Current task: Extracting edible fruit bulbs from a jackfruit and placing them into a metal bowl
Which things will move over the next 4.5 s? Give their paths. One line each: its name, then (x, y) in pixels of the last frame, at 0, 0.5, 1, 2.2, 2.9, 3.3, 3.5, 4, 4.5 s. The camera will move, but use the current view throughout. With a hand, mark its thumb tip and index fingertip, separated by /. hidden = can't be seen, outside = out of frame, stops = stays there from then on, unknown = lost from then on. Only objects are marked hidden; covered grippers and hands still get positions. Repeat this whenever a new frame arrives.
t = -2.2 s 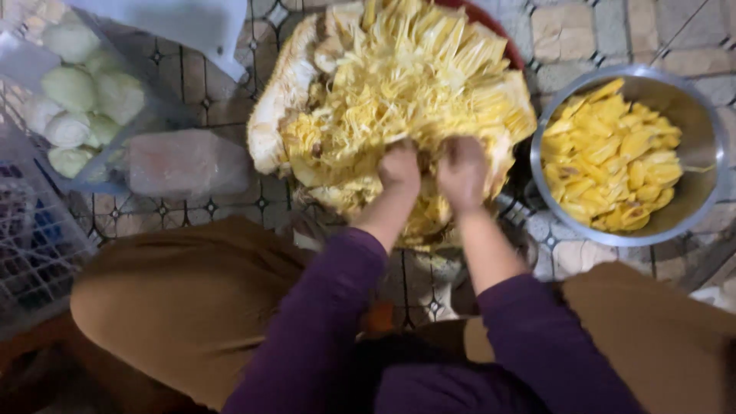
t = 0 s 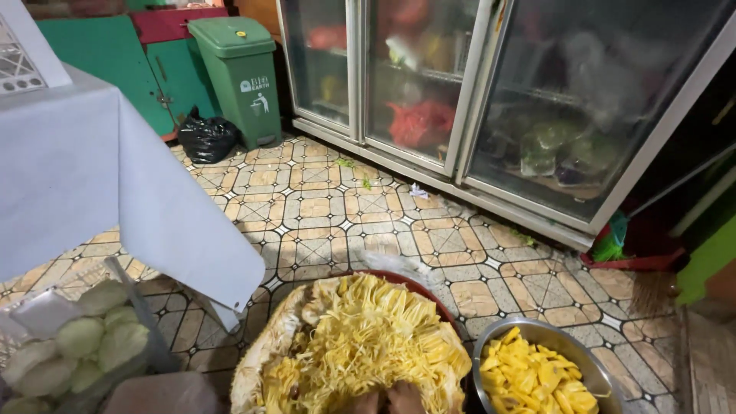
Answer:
yellow jackfruit bulb: hidden hidden hidden (392, 351) (375, 347) (351, 344) (363, 347) (358, 344) (361, 358)
right hand: (386, 397)/(380, 378) (384, 397)/(381, 384) (371, 397)/(372, 388) (399, 338)/(392, 329) (395, 328)/(392, 332) (407, 328)/(405, 330) (374, 344)/(377, 331) (390, 334)/(389, 338) (387, 342)/(388, 326)

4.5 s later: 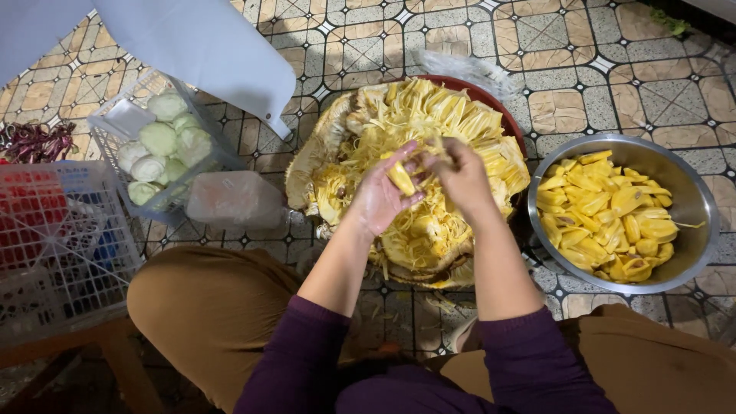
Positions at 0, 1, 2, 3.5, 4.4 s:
yellow jackfruit bulb: (401, 177) (407, 167) (405, 169) (381, 167) (388, 175)
left hand: (397, 152)/(415, 144) (417, 164)/(402, 164) (407, 160)/(411, 164) (390, 155)/(384, 160) (393, 166)/(395, 145)
right hand: (433, 162)/(437, 145) (427, 170)/(431, 153) (444, 155)/(450, 143) (407, 171)/(414, 171) (410, 169)/(413, 167)

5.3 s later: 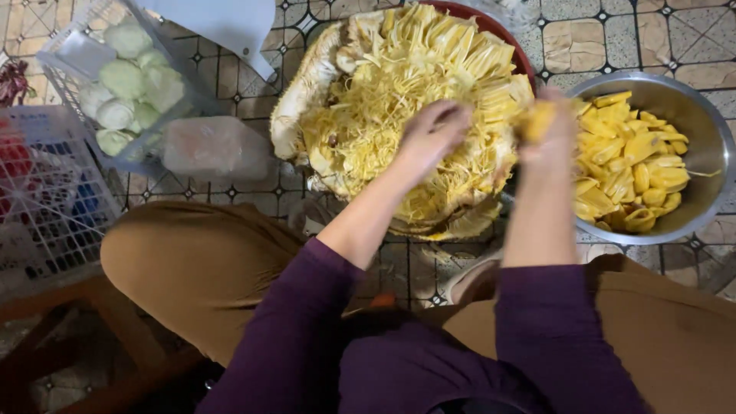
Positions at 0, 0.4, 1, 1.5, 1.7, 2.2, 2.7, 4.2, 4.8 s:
large yellow jackfruit bulb: hidden hidden hidden hidden hidden hidden hidden (410, 105) (429, 87)
left hand: (462, 119)/(458, 110) (428, 191)/(419, 167) (426, 189)/(424, 163) (418, 180)/(417, 167) (427, 174)/(420, 177) (422, 185)/(415, 179) (438, 189)/(426, 179) (396, 91)/(401, 96) (432, 113)/(412, 87)
right hand: (553, 83)/(546, 94) (509, 126)/(509, 121) (442, 193)/(440, 187) (437, 196)/(434, 183) (445, 194)/(441, 191) (430, 186)/(437, 178) (445, 174)/(447, 155) (425, 138)/(450, 75) (478, 77)/(464, 69)

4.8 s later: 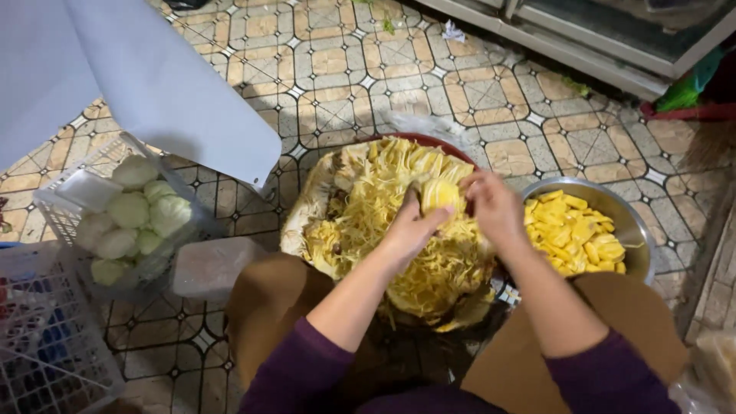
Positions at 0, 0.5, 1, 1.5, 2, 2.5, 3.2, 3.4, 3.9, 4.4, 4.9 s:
large yellow jackfruit bulb: (440, 198) (434, 198) (435, 203) (436, 203) (433, 206) (441, 209) (438, 206) (433, 208) (442, 208) (422, 194) (426, 197)
left hand: (452, 216)/(426, 198) (435, 183)/(429, 192) (422, 178)/(441, 202) (433, 182)/(433, 193) (435, 182)/(429, 197) (433, 179)/(456, 196) (438, 188)/(435, 196) (424, 184)/(441, 191) (449, 195)/(445, 192) (401, 172)/(429, 183) (413, 176)/(419, 191)
right hand: (473, 189)/(463, 185) (452, 200)/(449, 184) (456, 194)/(449, 188) (449, 201)/(455, 197) (451, 207)/(449, 204) (497, 179)/(487, 177) (450, 184)/(448, 188) (473, 179)/(471, 173) (453, 186)/(450, 193) (438, 201)/(437, 187) (440, 200)/(442, 196)

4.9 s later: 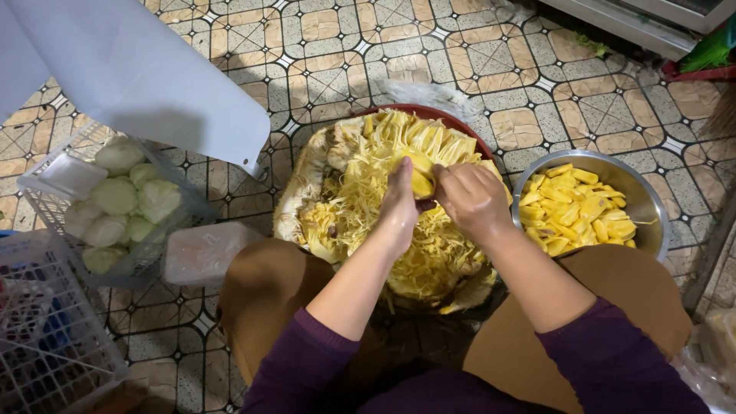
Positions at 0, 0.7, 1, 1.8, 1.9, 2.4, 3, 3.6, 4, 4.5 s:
large yellow jackfruit bulb: (421, 178) (440, 173) (420, 179) (413, 174) (411, 170) (444, 201) (431, 192) (423, 183) (429, 187) (420, 179)
left hand: (405, 157)/(414, 171) (437, 174)/(431, 175) (437, 177)/(421, 166) (408, 163)/(416, 162) (414, 164)/(412, 159) (450, 202)/(447, 180) (444, 222)/(437, 173) (414, 160)/(420, 165) (449, 201)/(415, 162) (430, 168)/(404, 166)
right hand: (437, 181)/(439, 177) (474, 157)/(470, 156) (448, 177)/(445, 184) (436, 185)/(434, 182) (428, 190)/(433, 184) (496, 147)/(485, 153) (449, 174)/(445, 160) (450, 166)/(444, 174) (472, 157)/(464, 156) (444, 182)/(442, 178)

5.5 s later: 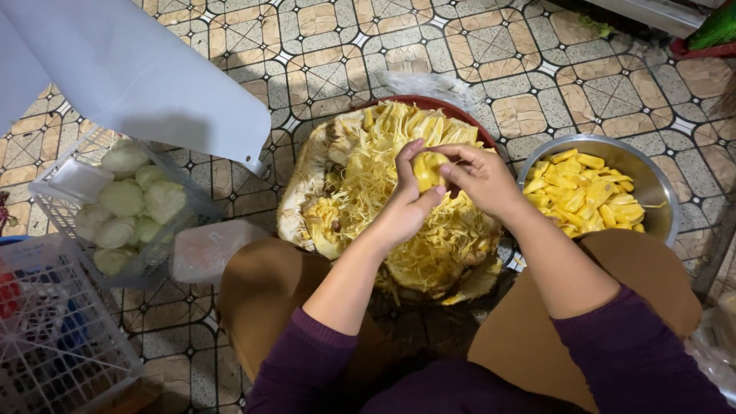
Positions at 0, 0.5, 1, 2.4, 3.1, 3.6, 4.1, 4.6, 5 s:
large yellow jackfruit bulb: (429, 171) (429, 172) (425, 168) (396, 162) (409, 167) (417, 170) (412, 171) (418, 175) (415, 184)
left hand: (436, 190)/(416, 145) (437, 198)/(420, 149) (437, 193)/(413, 141) (388, 136)/(391, 137) (417, 156)/(409, 142) (427, 164)/(410, 151) (415, 159)/(404, 147) (427, 168)/(413, 156) (417, 168)/(423, 160)
right hand: (442, 166)/(437, 149) (441, 165)/(436, 157) (441, 159)/(439, 155) (427, 174)/(424, 151) (432, 166)/(430, 153) (443, 177)/(441, 171) (429, 170)/(429, 167) (442, 177)/(445, 174) (449, 172)/(451, 175)

